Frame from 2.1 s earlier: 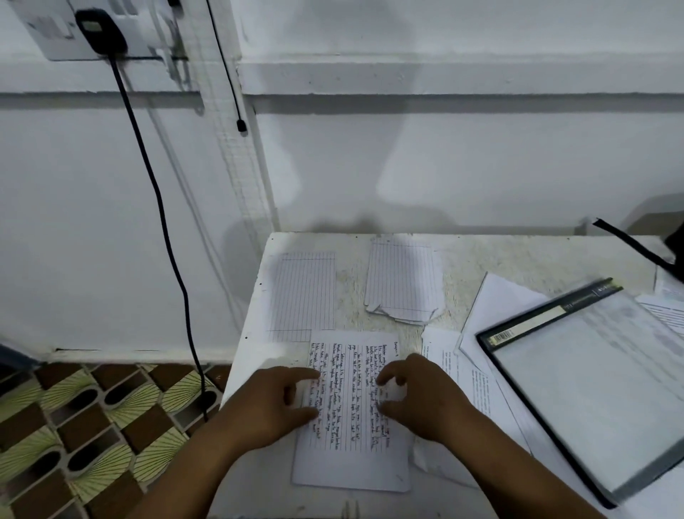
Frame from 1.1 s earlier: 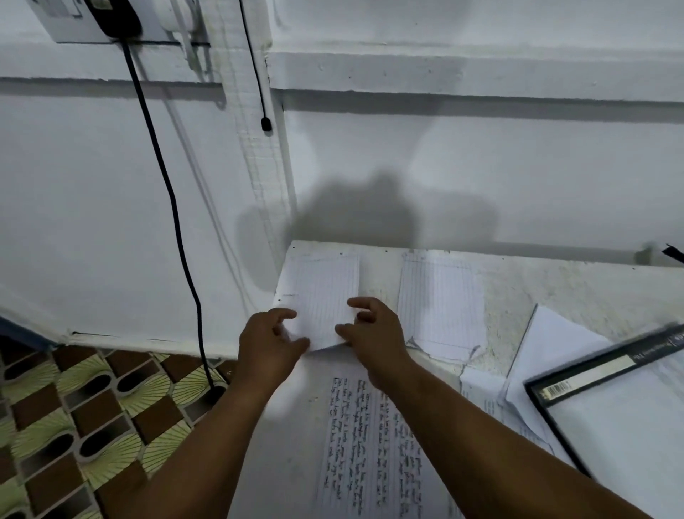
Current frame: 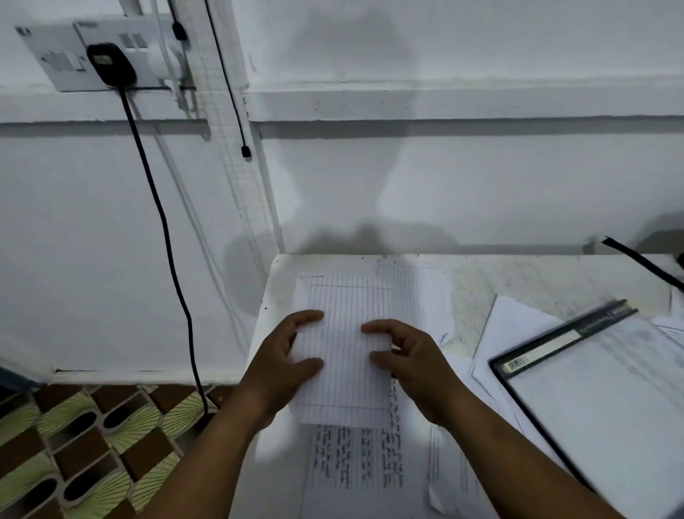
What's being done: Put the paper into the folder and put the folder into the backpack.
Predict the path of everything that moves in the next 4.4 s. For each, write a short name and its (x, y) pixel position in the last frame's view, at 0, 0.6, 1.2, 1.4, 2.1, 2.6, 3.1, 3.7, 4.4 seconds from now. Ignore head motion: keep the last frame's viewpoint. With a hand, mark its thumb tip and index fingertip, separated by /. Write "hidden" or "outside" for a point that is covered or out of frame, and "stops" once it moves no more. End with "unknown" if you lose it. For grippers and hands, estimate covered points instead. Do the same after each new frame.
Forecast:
lined paper sheet: (342, 351) (362, 439) (360, 440) (357, 439) (357, 439) (357, 439) (357, 439) (357, 439) hidden
crumpled lined paper: (419, 300) (419, 300) (419, 300) (419, 300) (419, 300) (419, 303) (417, 307) (402, 318) (360, 431)
left hand: (322, 358)/(320, 318) (340, 446)/(334, 399) (335, 452)/(331, 412) (331, 439)/(330, 406) (386, 350)/(377, 320) (402, 317)/(378, 292) (398, 318)/(401, 293) (380, 328)/(378, 294) (332, 437)/(329, 404)
right hand: (371, 351)/(362, 330) (400, 437)/(398, 408) (398, 440)/(395, 411) (399, 435)/(397, 410) (440, 361)/(446, 335) (440, 320)/(452, 302) (444, 319)/(450, 303) (431, 329)/(432, 306) (400, 426)/(395, 400)

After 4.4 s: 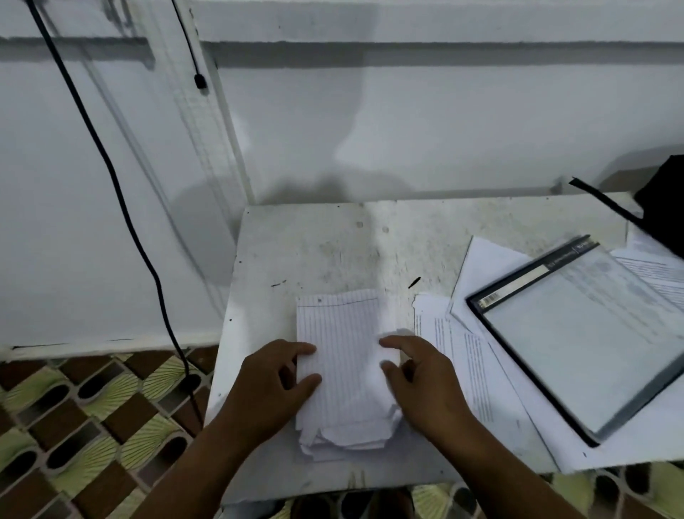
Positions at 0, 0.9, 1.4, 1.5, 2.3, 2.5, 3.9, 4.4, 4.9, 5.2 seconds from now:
printed sheet with lengthwise text: (464, 369) (464, 369) (464, 369) (480, 378) (498, 380) (489, 380) (414, 385) stops
blank white sheet: (484, 268) (484, 268) (484, 268) (484, 268) (484, 268) (484, 268) (484, 268) (484, 268) (484, 283) (473, 304)
left hand: (319, 378)/(314, 349) (429, 372)/(421, 339) (456, 381)/(437, 340) (460, 381)/(443, 339) (460, 376)/(455, 327) (439, 372)/(449, 321) (367, 358)/(364, 330) (488, 333)/(464, 294) (476, 324)/(477, 298) (459, 316)/(468, 289)
right hand: (385, 363)/(379, 339) (478, 398)/(478, 374) (507, 411)/(510, 385) (509, 411)/(512, 384) (509, 402)/(514, 382) (503, 388)/(504, 365) (409, 383)/(406, 356) (518, 398)/(519, 374) (532, 389)/(539, 367) (517, 367)/(520, 350)

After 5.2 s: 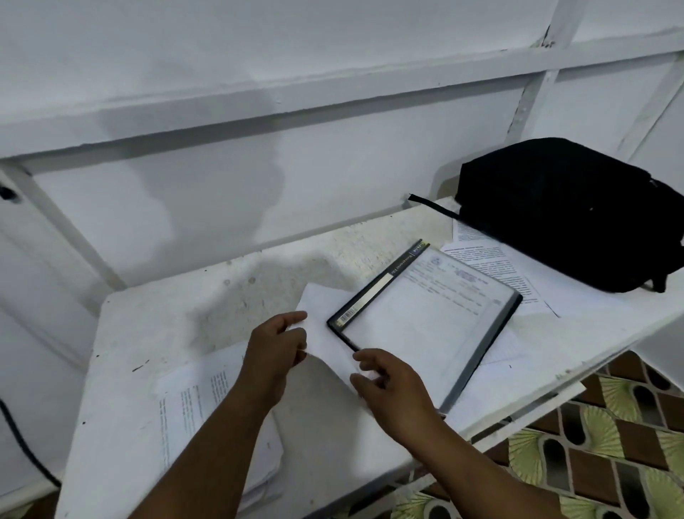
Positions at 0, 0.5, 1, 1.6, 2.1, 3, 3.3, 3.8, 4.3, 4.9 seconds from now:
blank white sheet: (326, 326) (269, 341) (206, 421) (215, 406) stops
lined paper sheet: (462, 407) (462, 407) (462, 407) (462, 407) (462, 407) (427, 428) (435, 429) (458, 411) (492, 418) (348, 355)
left hand: (302, 343)/(308, 316) (217, 389)/(231, 347) (177, 464)/(165, 435) (225, 422)/(224, 398) (373, 390)/(372, 363) (408, 417)/(388, 365) (406, 414)/(387, 366) (419, 399)/(407, 364) (478, 375)/(493, 364) (316, 346)/(312, 316)
right hand: (353, 373)/(353, 356) (297, 375)/(292, 347) (254, 434)/(243, 405) (286, 426)/(276, 415) (438, 413)/(441, 395) (454, 440)/(479, 421) (472, 441)/(484, 411) (511, 420)/(493, 390) (592, 368)/(564, 373) (401, 343)/(391, 322)

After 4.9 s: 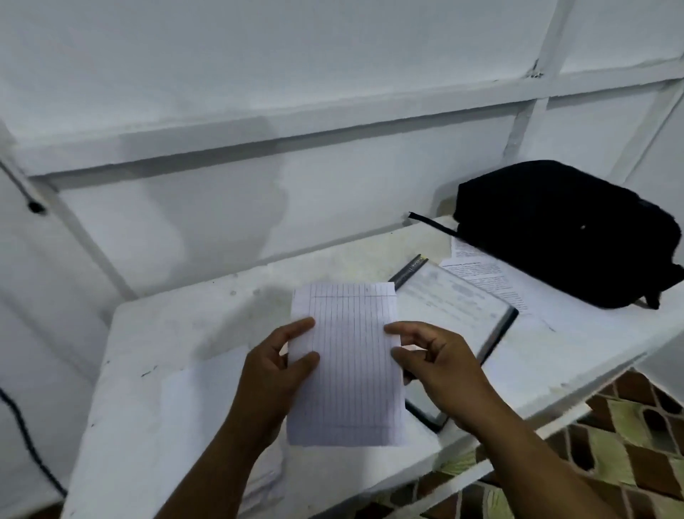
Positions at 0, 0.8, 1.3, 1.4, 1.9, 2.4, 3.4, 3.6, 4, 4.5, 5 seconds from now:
lined paper sheet: (346, 364) (226, 433) (203, 406) (203, 406) (203, 406) (203, 406) (203, 406) (203, 406) (203, 406) hidden hidden
lined paper sheet: (502, 369) (502, 369) (502, 369) (502, 369) (494, 368) (490, 379) (488, 349) (445, 351) (307, 383) (223, 430) (215, 392)
left hand: (315, 352)/(312, 323) (189, 444)/(169, 414) (313, 368)/(308, 347) (356, 363)/(349, 339) (477, 393)/(446, 342) (448, 382)/(428, 347) (469, 337)/(458, 326) (421, 338)/(405, 303) (267, 393)/(265, 352) (168, 474)/(159, 429) (217, 428)/(212, 403)
right hand: (395, 350)/(385, 330) (247, 425)/(245, 386) (355, 366)/(353, 349) (399, 363)/(396, 344) (498, 394)/(497, 381) (506, 398)/(529, 390) (539, 374)/(547, 328) (491, 384)/(493, 340) (346, 402)/(331, 379) (245, 454)/(237, 412) (275, 428)/(276, 403)

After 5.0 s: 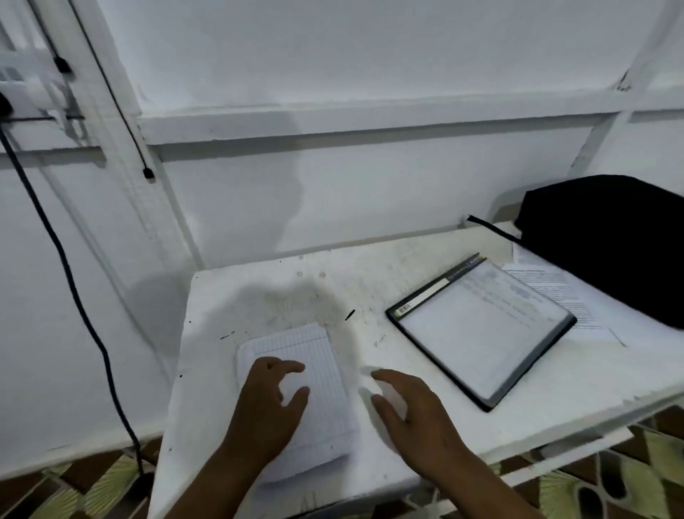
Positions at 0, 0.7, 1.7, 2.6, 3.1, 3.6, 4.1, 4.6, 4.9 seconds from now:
printed text sheet: (559, 297) (559, 297) (576, 328) (586, 325) (594, 293) (421, 322) (301, 392) (314, 381) (314, 381)
left hand: (308, 389)/(304, 366) (538, 352)/(512, 321) (556, 344)/(539, 331) (545, 342)/(540, 331) (564, 294)/(541, 282) (390, 336)/(393, 294) (276, 410)/(256, 369) (298, 382)/(296, 362) (406, 344)/(404, 328)
right hand: (371, 395)/(370, 373) (584, 356)/(584, 334) (604, 355)/(614, 323) (609, 343)/(607, 316) (622, 310)/(626, 282) (446, 352)/(439, 322) (339, 407)/(330, 368) (363, 394)/(358, 361) (459, 357)/(458, 335)

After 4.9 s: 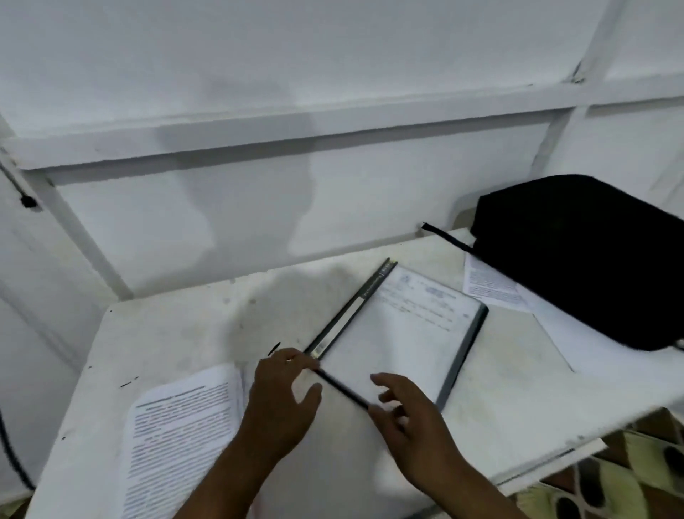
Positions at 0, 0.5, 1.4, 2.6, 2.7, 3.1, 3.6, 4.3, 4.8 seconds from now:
blank white sheet: (588, 348) (588, 348) (600, 381) (359, 371) (324, 386) (221, 431) (200, 434) (200, 434) hidden
left hand: (319, 388)/(320, 368) (509, 362)/(498, 342) (586, 387)/(566, 348) (341, 378)/(340, 332) (304, 390)/(302, 349) (197, 457)/(183, 412) (178, 475)/(166, 444) (418, 334)/(416, 304) (510, 301)/(491, 284)
right hand: (371, 405)/(371, 379) (566, 380)/(572, 349) (643, 396)/(677, 372) (394, 383)/(384, 360) (363, 391)/(347, 369) (271, 448)/(251, 425) (251, 467)/(237, 448) (477, 347)/(473, 335) (543, 329)/(538, 308)

